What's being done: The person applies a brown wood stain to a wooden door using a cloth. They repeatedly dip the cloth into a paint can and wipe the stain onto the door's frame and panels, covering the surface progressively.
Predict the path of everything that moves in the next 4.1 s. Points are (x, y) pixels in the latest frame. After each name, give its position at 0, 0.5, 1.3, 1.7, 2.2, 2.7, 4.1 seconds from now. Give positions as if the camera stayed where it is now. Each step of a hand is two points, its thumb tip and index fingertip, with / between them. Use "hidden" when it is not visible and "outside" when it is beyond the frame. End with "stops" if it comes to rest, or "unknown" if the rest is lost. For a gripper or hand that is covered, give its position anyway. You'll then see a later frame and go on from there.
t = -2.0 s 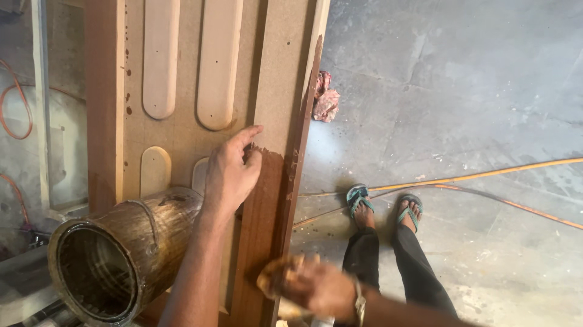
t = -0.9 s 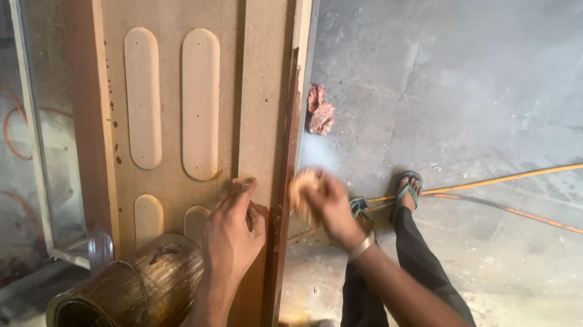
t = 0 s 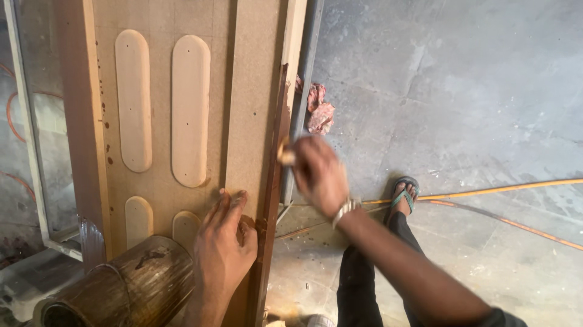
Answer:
stain-soaked orange cloth: (287, 153) (299, 112) (288, 44) (285, 91) (262, 284) (268, 233) (213, 309)
left hand: (248, 226)/(240, 191) (248, 229)/(241, 193) (248, 229)/(238, 191) (244, 226)/(237, 193) (228, 223)/(234, 203) (232, 219)/(240, 200) outside
right hand: (296, 160)/(287, 153) (303, 129)/(301, 122) (304, 79)/(287, 66) (302, 104)/(285, 99) (272, 304)/(254, 295) (278, 264)/(262, 250) (237, 326)/(215, 322)

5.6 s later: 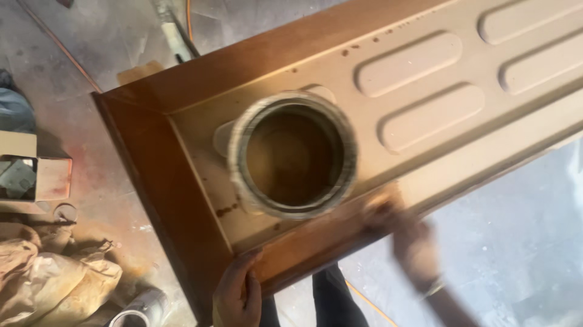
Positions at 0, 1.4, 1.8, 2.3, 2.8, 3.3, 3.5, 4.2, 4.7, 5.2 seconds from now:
stain-soaked orange cloth: (381, 207) (457, 99) (551, 61) outside (526, 139) (554, 142) (481, 175) (564, 135) outside outside
open metal stain can: (291, 156) (423, 124) (518, 77) (535, 37) (546, 34) (538, 41) stops
left hand: (247, 272)/(255, 252) (395, 141)/(366, 100) (489, 81)/(459, 49) (533, 53)/(498, 25) (568, 37)/(502, 37) (468, 139)/(461, 125) (465, 140)/(457, 126) (535, 130)/(524, 120) outside outside
right hand: (398, 235)/(387, 211) (485, 108)/(467, 93) (511, 78)/(486, 67) outside (547, 148)/(530, 133) (567, 150)/(550, 145) (503, 191)/(487, 177) outside/(572, 135) outside outside

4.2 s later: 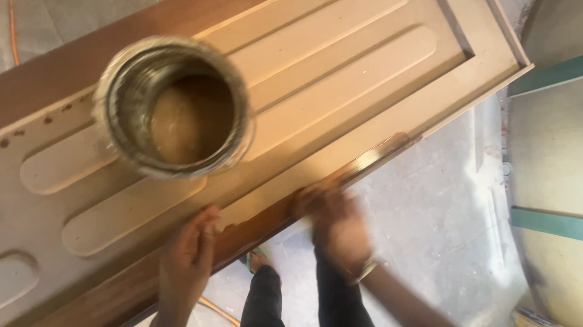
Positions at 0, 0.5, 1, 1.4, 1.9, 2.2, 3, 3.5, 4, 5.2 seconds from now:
stain-soaked orange cloth: (308, 202) (499, 79) (429, 126) (487, 88) (505, 73) (514, 70) outside outside (501, 12) outside
left hand: (209, 225)/(212, 208) (369, 124)/(373, 109) (403, 73)/(404, 48) (398, 79)/(388, 45) (393, 82)/(385, 45) (395, 81)/(386, 44) (401, 81)/(395, 45) (444, 23)/outside outside outside
right hand: (328, 211)/(316, 200) (501, 90)/(491, 83) (446, 137)/(434, 123) (502, 86)/(487, 85) (523, 82)/(508, 75) (523, 80)/(514, 71) outside outside (494, 3)/(501, 6) outside

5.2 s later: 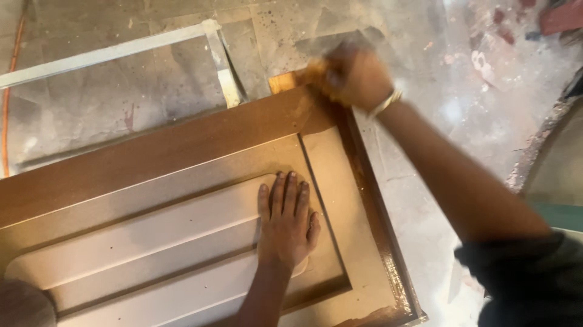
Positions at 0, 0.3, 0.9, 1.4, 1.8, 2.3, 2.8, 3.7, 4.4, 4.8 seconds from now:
stain-soaked orange cloth: (319, 75) (364, 243) (313, 137) (327, 176) (323, 162) (313, 323) (367, 287) (281, 312) outside outside
left hand: (315, 213)/(303, 183) (314, 213)/(303, 183) (310, 213)/(297, 185) (305, 211)/(294, 187) (306, 210)/(296, 188) (310, 208)/(298, 188) (308, 206)/(297, 190) (321, 213)/(309, 187) outside outside
right hand: (325, 80)/(326, 79) (383, 256)/(355, 234) (329, 166)/(316, 149) (359, 193)/(325, 183) (335, 193)/(326, 171) outside (358, 319)/(357, 296) outside/(275, 325) outside outside

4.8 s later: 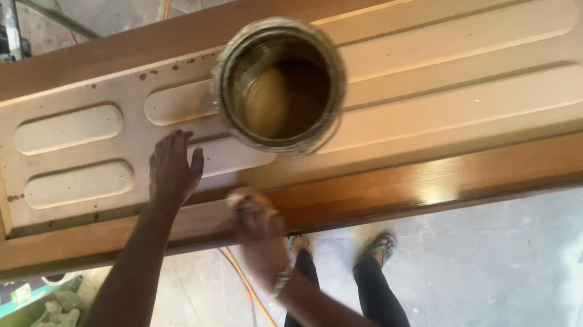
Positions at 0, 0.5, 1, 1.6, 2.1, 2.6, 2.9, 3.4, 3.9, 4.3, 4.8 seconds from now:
stain-soaked orange cloth: (248, 202) (402, 176) (164, 236) (273, 214) (1, 254) (171, 200) (83, 236) outside outside (151, 226) (505, 143)
left hand: (200, 152)/(191, 134) (193, 153)/(180, 127) (192, 155)/(185, 130) (188, 165)/(181, 138) outside (5, 224)/(4, 209) outside outside outside (33, 227)/(34, 210) (292, 205)/(298, 185)
right hand: (251, 228)/(243, 203) (393, 208)/(387, 178) (164, 258)/(156, 248) (290, 232)/(267, 221) outside (173, 220)/(170, 200) (98, 253)/(72, 241) outside outside (161, 250)/(141, 232) (503, 174)/(497, 143)

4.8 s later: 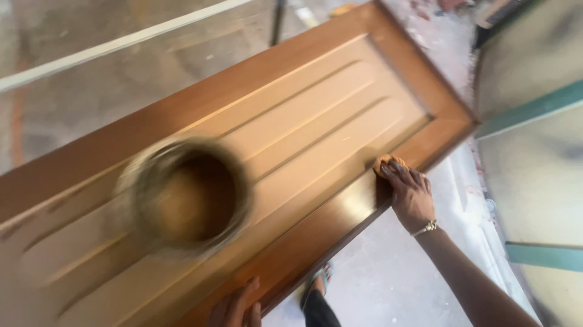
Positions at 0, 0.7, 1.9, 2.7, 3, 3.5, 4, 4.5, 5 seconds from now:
stain-soaked orange cloth: (388, 166) (393, 191) (321, 256) (200, 215) (220, 211) (247, 206) (295, 253) (342, 250) outside
left hand: (256, 299)/(254, 275) (353, 134)/(349, 111) (352, 133)/(350, 115) (159, 292)/(153, 269) (156, 292)/(149, 268) (167, 300)/(157, 264) (205, 293)/(207, 270) (326, 195)/(331, 175) (324, 192)/(326, 174)
right hand: (399, 188)/(384, 168) (416, 194)/(404, 184) (333, 267)/(331, 254) (207, 243)/(204, 212) (211, 198)/(218, 197) (257, 199)/(237, 190) (307, 254)/(303, 236) (344, 256)/(346, 246) outside/(259, 325)

